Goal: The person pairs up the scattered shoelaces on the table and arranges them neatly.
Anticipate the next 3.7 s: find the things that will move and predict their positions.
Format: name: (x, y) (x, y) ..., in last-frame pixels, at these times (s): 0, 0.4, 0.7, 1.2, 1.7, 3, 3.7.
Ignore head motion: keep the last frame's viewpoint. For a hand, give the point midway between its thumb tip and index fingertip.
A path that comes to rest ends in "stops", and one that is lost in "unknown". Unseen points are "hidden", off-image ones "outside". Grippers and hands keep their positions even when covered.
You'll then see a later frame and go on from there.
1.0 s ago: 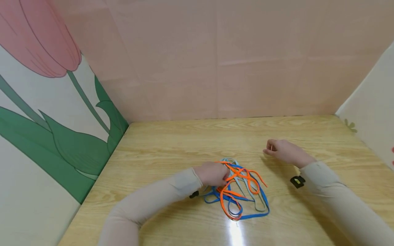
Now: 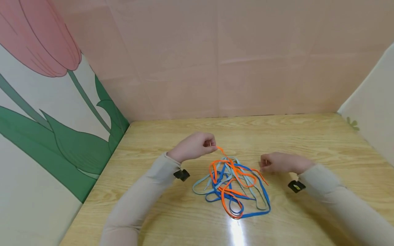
orange shoelace: (236, 170) (234, 170) (228, 167) (219, 173) (219, 172) (215, 166) (222, 166)
left hand: (223, 150) (219, 147) (212, 139) (203, 132) (207, 135) (212, 139) (210, 138)
right hand: (269, 170) (271, 176) (277, 169) (284, 165) (279, 170) (226, 191) (244, 179)

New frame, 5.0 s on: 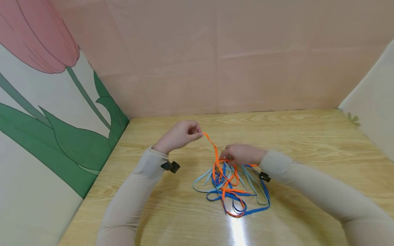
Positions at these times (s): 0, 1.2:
right hand: (231, 163) (242, 163)

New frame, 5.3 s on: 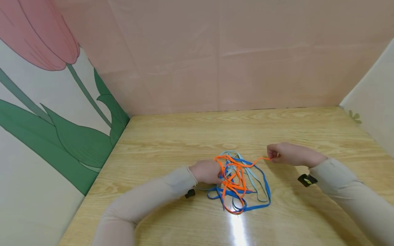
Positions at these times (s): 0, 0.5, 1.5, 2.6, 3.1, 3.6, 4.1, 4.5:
dark blue shoelace: (224, 182) (228, 175) (232, 172) (225, 172) (230, 171) (234, 179) (233, 176) (233, 176)
left hand: (225, 181) (240, 167) (233, 166) (208, 160) (231, 155) (245, 173) (226, 177) (225, 180)

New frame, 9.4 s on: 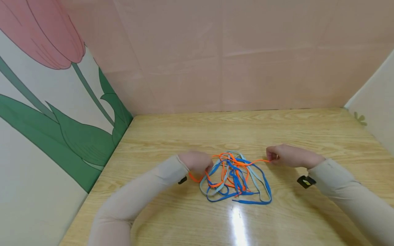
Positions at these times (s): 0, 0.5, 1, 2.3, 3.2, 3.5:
left hand: (209, 172) (219, 174) (216, 184) (225, 177) (224, 165) (223, 162)

